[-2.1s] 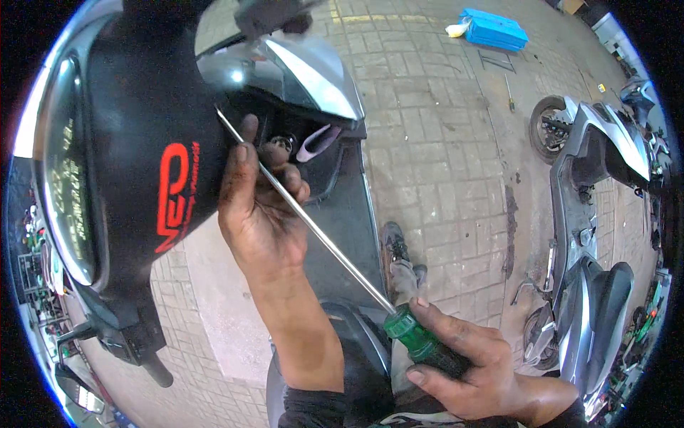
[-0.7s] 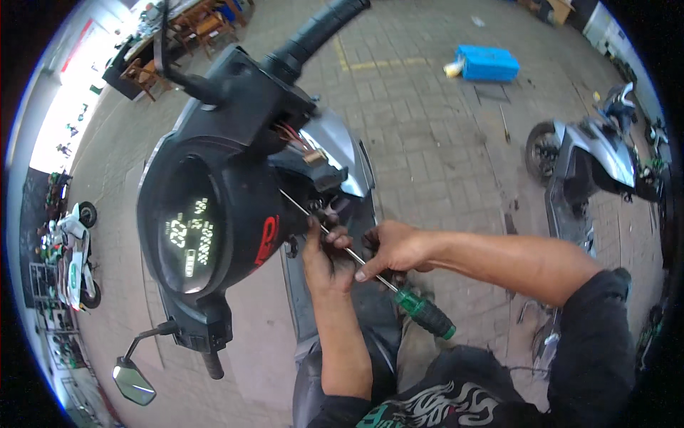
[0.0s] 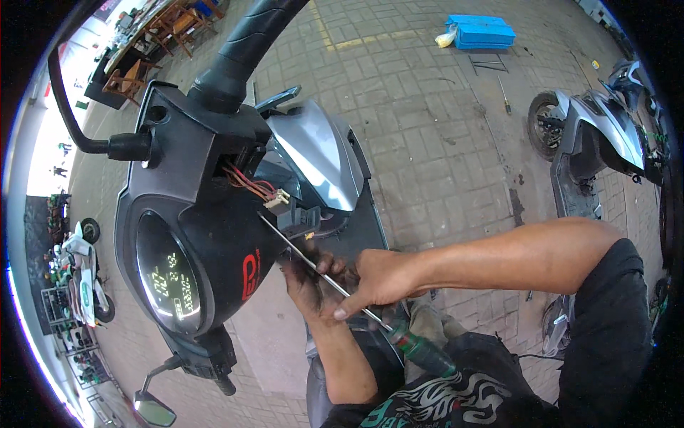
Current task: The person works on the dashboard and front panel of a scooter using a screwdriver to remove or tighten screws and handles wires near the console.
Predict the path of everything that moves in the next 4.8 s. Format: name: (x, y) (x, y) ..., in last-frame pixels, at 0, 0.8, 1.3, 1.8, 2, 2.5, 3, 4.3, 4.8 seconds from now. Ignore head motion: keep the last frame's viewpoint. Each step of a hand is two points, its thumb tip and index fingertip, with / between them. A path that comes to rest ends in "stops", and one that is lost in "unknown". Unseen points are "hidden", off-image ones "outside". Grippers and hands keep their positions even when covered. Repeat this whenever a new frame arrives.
green-handled screwdriver: (369, 312) (369, 308) (419, 319) (460, 314) (455, 318) (364, 349) (351, 346) (350, 345) (381, 316)
left hand: (281, 259)/(302, 239) (302, 263)/(310, 247) (342, 259)/(352, 253) (341, 252)/(338, 249) (336, 252)/(335, 249) (298, 292)/(302, 283) (257, 283)/(257, 267) (257, 279)/(263, 268) (282, 257)/(283, 251)
right hand: (343, 311)/(364, 300) (280, 244)/(274, 226) (369, 282)/(358, 263) (429, 292)/(429, 287) (452, 326)/(449, 317) (393, 377)/(381, 348) (392, 384)/(404, 342) (414, 374)/(402, 353) (379, 322)/(380, 307)

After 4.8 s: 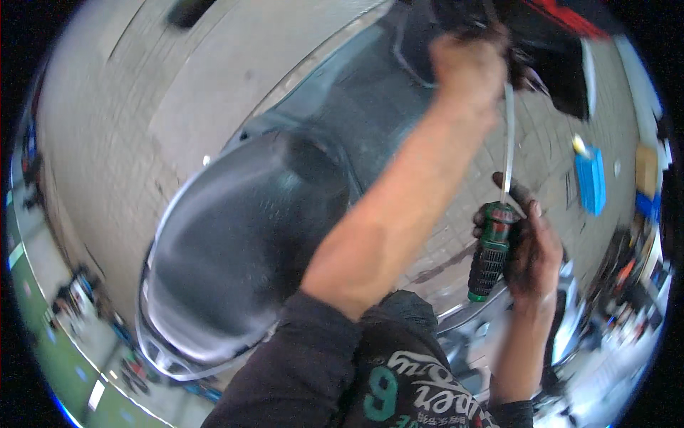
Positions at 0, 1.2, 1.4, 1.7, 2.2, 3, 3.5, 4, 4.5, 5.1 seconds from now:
green-handled screwdriver: (504, 193) (513, 173) (497, 186) (500, 181) (508, 175) (472, 267) (525, 257) (571, 184) (579, 161) (604, 80)
left hand: (512, 37)/(514, 37) (350, 273)/(351, 281) (368, 250)/(360, 239) (490, 12)/(489, 4) (501, 15)/outside (412, 107)/(401, 103) (514, 161)/(514, 143) unknown
right hand: (540, 201)/(500, 183) (518, 134)/(509, 138) (505, 133)/(494, 136) (495, 116)/(490, 131) (493, 135)/(501, 143) (463, 250)/(468, 256) (512, 271)/(513, 266) (567, 177)/(568, 179) (576, 141)/(575, 146) (614, 104)/(604, 80)

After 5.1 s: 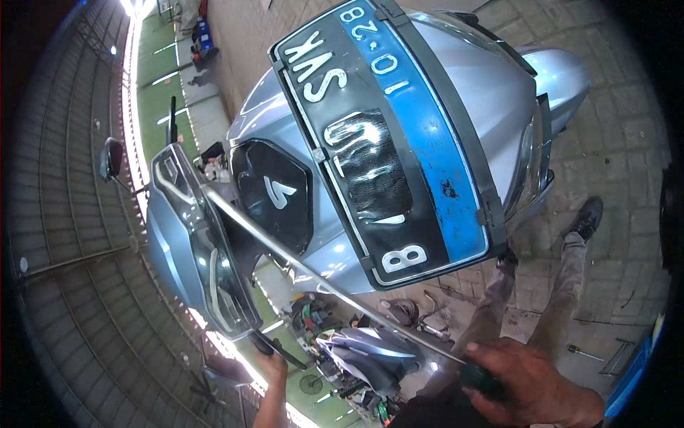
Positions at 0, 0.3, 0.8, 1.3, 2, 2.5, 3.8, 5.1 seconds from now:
green-handled screwdriver: (369, 312) (364, 309) (335, 272) (370, 291) (582, 230) (603, 194) (621, 145) (619, 148)
scooter handlebar with dashboard: (198, 241) (204, 246) (208, 241) (218, 235) (140, 234) stops
left hand: (277, 340)/(263, 335) (275, 351)/(263, 346) (285, 325)/(277, 326) (286, 315)/(280, 311) (223, 214)/(218, 202) (235, 203)/(219, 198) (228, 209)/(225, 194) (232, 207)/(228, 192)
right hand: (479, 383)/(477, 341) (452, 385)/(431, 338) (439, 342)/(384, 291) (475, 373)/(451, 331) (647, 313)/(652, 252) unknown

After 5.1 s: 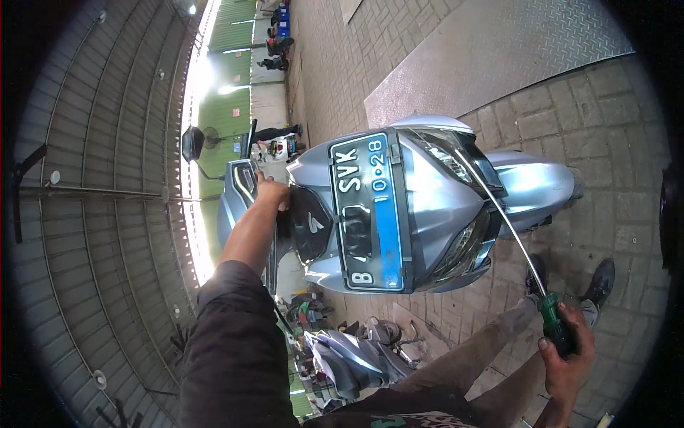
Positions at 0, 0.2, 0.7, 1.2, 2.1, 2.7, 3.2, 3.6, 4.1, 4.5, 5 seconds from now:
green-handled screwdriver: (526, 257) (525, 262) (523, 268) (541, 237) (574, 339) (395, 200) (323, 235) (319, 242) (319, 236) (306, 218) (342, 213)
scooter handlebar with dashboard: (244, 214) (244, 214) (244, 214) (244, 214) (244, 214) (244, 214) (261, 258) (261, 260) (268, 251) (284, 229) (264, 246)
left hand: (276, 209)/(276, 197) (286, 205)/(280, 193) (278, 192)/(273, 179) (284, 140)/(289, 135) (405, 244)/(404, 241) (338, 332)/(330, 324) (269, 310)/(264, 309) (269, 312)/(263, 311) (273, 313)/(268, 311) (293, 309)/(279, 311) (322, 245)/(324, 232)
right hand: (543, 344)/(562, 309) (542, 347)/(562, 312) (535, 344)/(555, 313) (551, 310)/(570, 282) (576, 353)/(573, 359) (416, 330)/(421, 283) (345, 265)/(329, 232) (337, 273)/(322, 243) (319, 264)/(332, 226) (332, 224)/(305, 214) (361, 186)/(371, 184)

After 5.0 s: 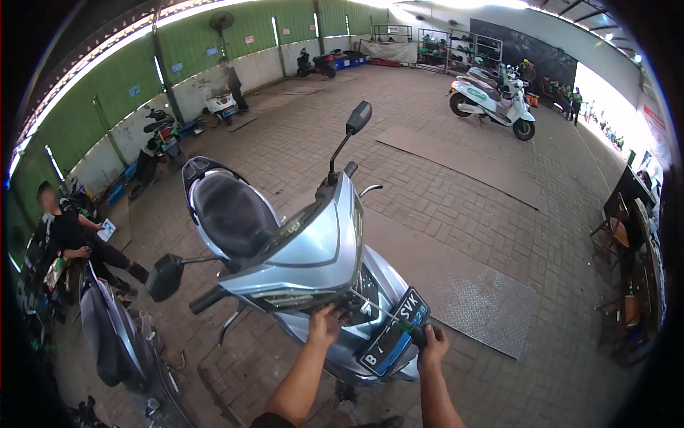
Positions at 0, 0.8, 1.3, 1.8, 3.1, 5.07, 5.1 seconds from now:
green-handled screwdriver: (393, 318) (419, 315) (405, 311) (412, 305) (403, 318) (420, 311) (421, 308)
red pen: hidden hidden outside hidden (120, 293) hidden hidden
left hand: (333, 307)/(337, 299) (340, 337)/(343, 335) outside outside/(547, 406) (299, 339)/(308, 330) (361, 287)/(363, 287) (363, 284)/(366, 284)
right hand: (432, 326)/(427, 325) (437, 325)/(436, 318) (439, 313)/(431, 310) (442, 302)/(435, 298) (432, 327)/(432, 315) (442, 309)/(441, 298) (443, 306)/(443, 296)

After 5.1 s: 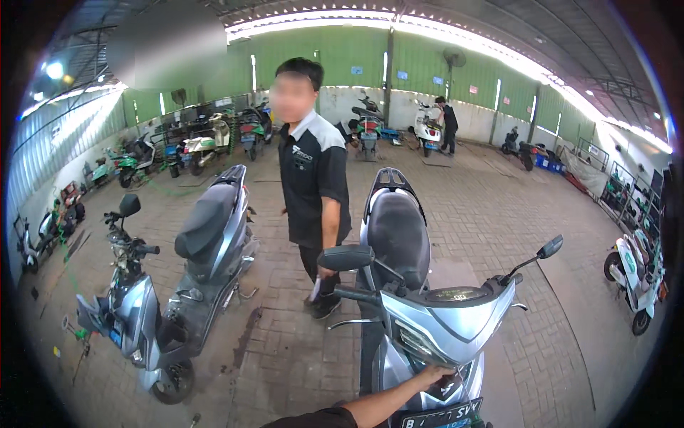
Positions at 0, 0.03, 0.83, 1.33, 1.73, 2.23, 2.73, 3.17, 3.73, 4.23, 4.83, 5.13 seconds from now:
left hand: (454, 370)/(454, 371) (457, 369)/(458, 371) (477, 384)/(477, 385) (489, 372)/(488, 370) (476, 379)/(474, 376) (474, 382)/(475, 384) (486, 379)/(487, 384) (460, 362)/(452, 362) (478, 357)/(475, 350) (482, 357)/(477, 354) (471, 361)/(470, 360) (470, 364)/(470, 361)
right hand: outside/(494, 422) outside/(495, 422) outside/(483, 418) (476, 420)/(479, 426) (475, 416)/(475, 413) (473, 420)/(480, 415) (481, 423)/(484, 419) (462, 416)/(465, 412) (480, 415)/(483, 405) (481, 411)/(482, 396) (472, 379)/(471, 368) (471, 375)/(470, 365)

